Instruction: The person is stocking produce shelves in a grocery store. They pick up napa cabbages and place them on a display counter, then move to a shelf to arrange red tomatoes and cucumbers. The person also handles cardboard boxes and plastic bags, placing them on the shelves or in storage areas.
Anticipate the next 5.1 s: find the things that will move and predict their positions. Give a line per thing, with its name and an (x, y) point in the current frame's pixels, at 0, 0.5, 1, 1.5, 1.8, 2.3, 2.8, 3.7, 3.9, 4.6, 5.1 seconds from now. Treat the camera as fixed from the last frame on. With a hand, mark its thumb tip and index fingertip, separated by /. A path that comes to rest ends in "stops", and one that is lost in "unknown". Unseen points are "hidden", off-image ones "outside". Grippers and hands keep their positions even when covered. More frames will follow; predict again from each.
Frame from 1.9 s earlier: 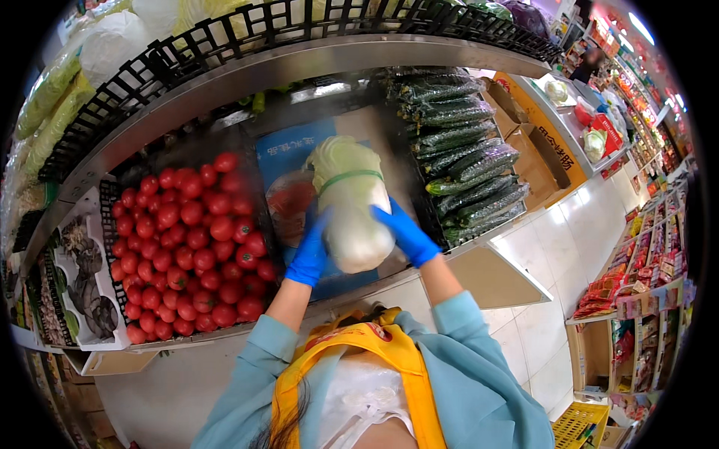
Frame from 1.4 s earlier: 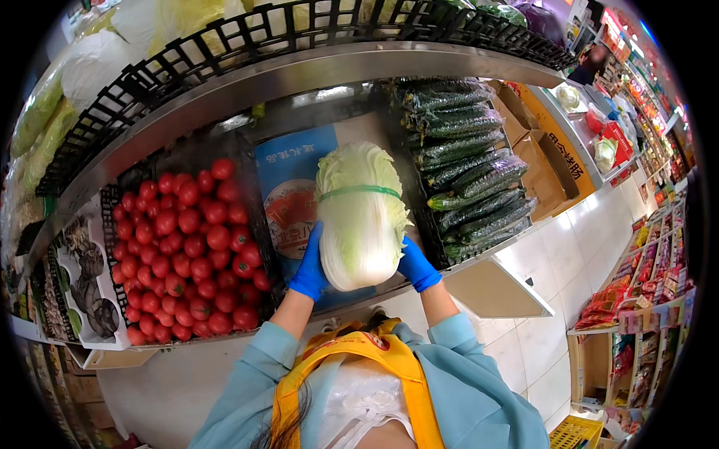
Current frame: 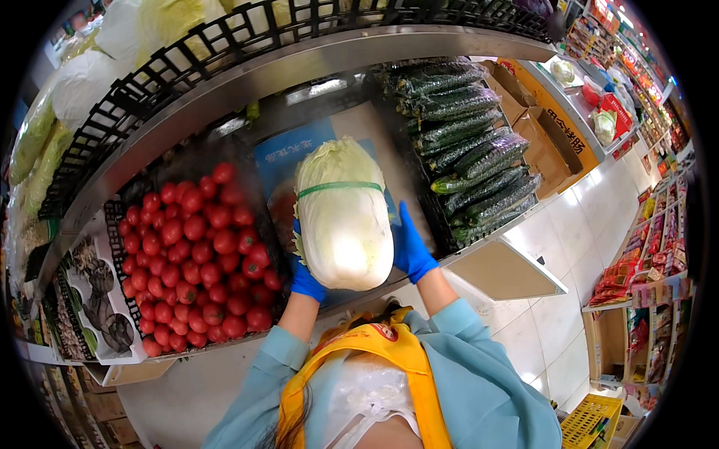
trimmed napa cabbage with green band: (343, 213) (365, 207) (370, 206) (352, 211) (343, 207) (344, 205) (356, 206) (351, 234) (350, 226) (352, 191) (350, 176)
left hand: (301, 229)/(326, 219) (309, 210)/(338, 208) (308, 196)/(317, 197) (311, 208)/(339, 198) (338, 229)/(333, 195) (373, 246)/(332, 204) (347, 255)/(361, 228) (335, 276)/(318, 183) (336, 270)/(312, 178) (328, 183)/(327, 167) (311, 189)/(328, 180)
right hand: (398, 202)/(370, 203) (399, 191)/(379, 180) (408, 189)/(379, 180) (395, 187)/(379, 194) (420, 201)/(384, 207) (394, 201)/(363, 186) (392, 207)/(363, 196) (354, 269)/(352, 223) (343, 290)/(331, 249) (390, 152)/(366, 164) (407, 168)/(378, 170)

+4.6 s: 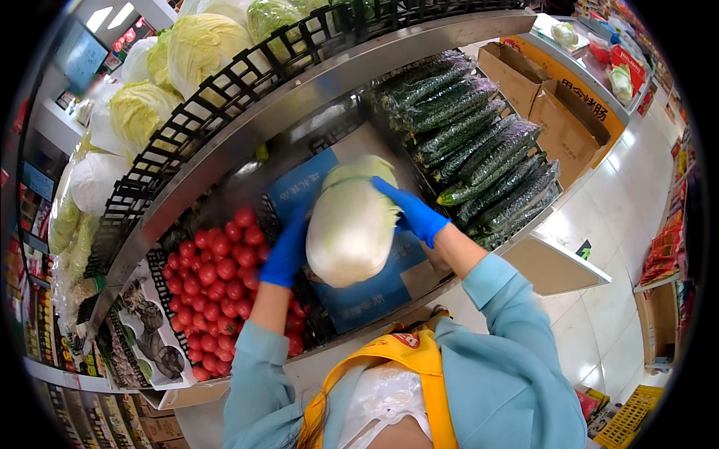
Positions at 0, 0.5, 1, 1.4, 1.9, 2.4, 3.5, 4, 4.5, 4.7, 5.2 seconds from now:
trimmed napa cabbage with green band: (352, 222) (358, 202) (370, 209) (372, 209) (367, 226) (378, 219) (371, 240) (332, 249) (363, 244) (377, 244) (392, 235)
left hand: (325, 220)/(326, 202) (323, 221)/(338, 209) (348, 228)/(364, 223) (345, 238)/(348, 231) (331, 249)/(346, 246) (371, 256)/(360, 234) (332, 269)/(353, 258) (350, 271)/(361, 256) (334, 279)/(338, 268) (326, 272)/(318, 252) (376, 261)/(366, 240)
right hand: (379, 178)/(364, 192) (408, 187)/(381, 193) (408, 202)/(403, 198) (399, 207)/(383, 204) (408, 220)/(386, 220) (412, 233)/(409, 219) (411, 228)/(389, 226) (408, 230)/(382, 231) (414, 220)/(383, 214) (423, 216)/(392, 211) (412, 203)/(406, 192)

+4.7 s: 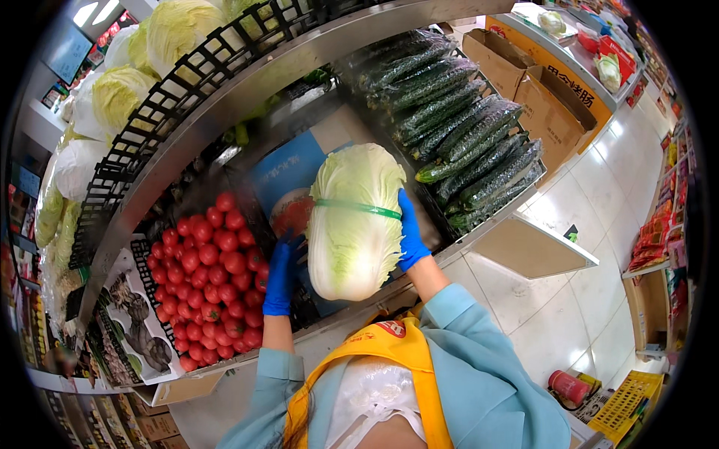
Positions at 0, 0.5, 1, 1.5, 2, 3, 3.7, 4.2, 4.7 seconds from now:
trimmed napa cabbage with green band: (355, 221) (371, 212) (361, 216) (347, 217) (323, 223) (368, 193) (335, 217) (330, 227) (370, 179)
left hand: (305, 252)/(298, 233) (356, 240)/(346, 220) (320, 236)/(335, 230) (320, 246)/(333, 238) (305, 246)/(321, 236) (355, 216)/(338, 198) (308, 239)/(325, 233) (316, 249)/(326, 240) (364, 229)/(331, 193)
right hand: (401, 191)/(369, 187) (389, 178)/(383, 169) (394, 204)/(370, 206) (393, 203)/(378, 207) (364, 210)/(348, 199) (396, 157)/(377, 157) (396, 178)/(373, 183) (384, 194)/(363, 202) (407, 171)/(384, 169)

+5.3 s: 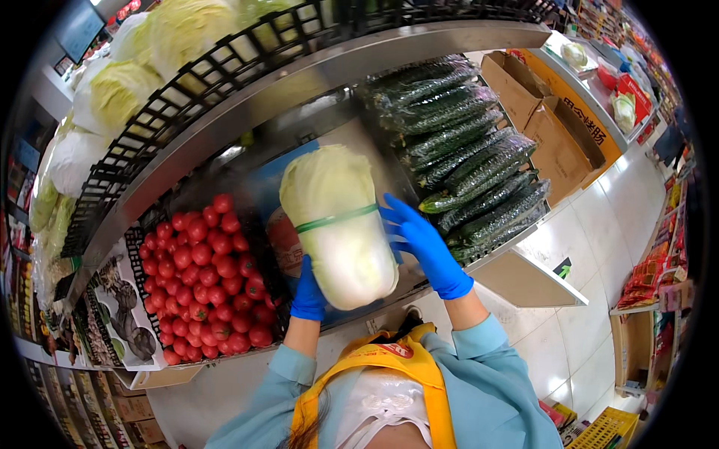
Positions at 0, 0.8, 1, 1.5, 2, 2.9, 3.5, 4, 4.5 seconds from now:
trimmed napa cabbage with green band: (337, 227) (332, 261) (327, 247) (351, 222) (367, 214) (384, 218) (384, 218) hidden hidden
left hand: (322, 256)/(335, 239) (324, 286)/(342, 277) (300, 270)/(316, 261) (319, 247)/(321, 224) (361, 242)/(359, 234) (534, 268)/(525, 254) (537, 254)/(526, 250) (610, 130)/(606, 123) (601, 109)/(594, 106)
right hand: (404, 219)/(391, 199) (374, 236)/(348, 236) (375, 228)/(346, 223) (414, 206)/(392, 197) (380, 235)/(401, 204) (616, 354)/(612, 348) (631, 222)/(626, 219) (636, 130)/(630, 131) (632, 129)/(632, 127)

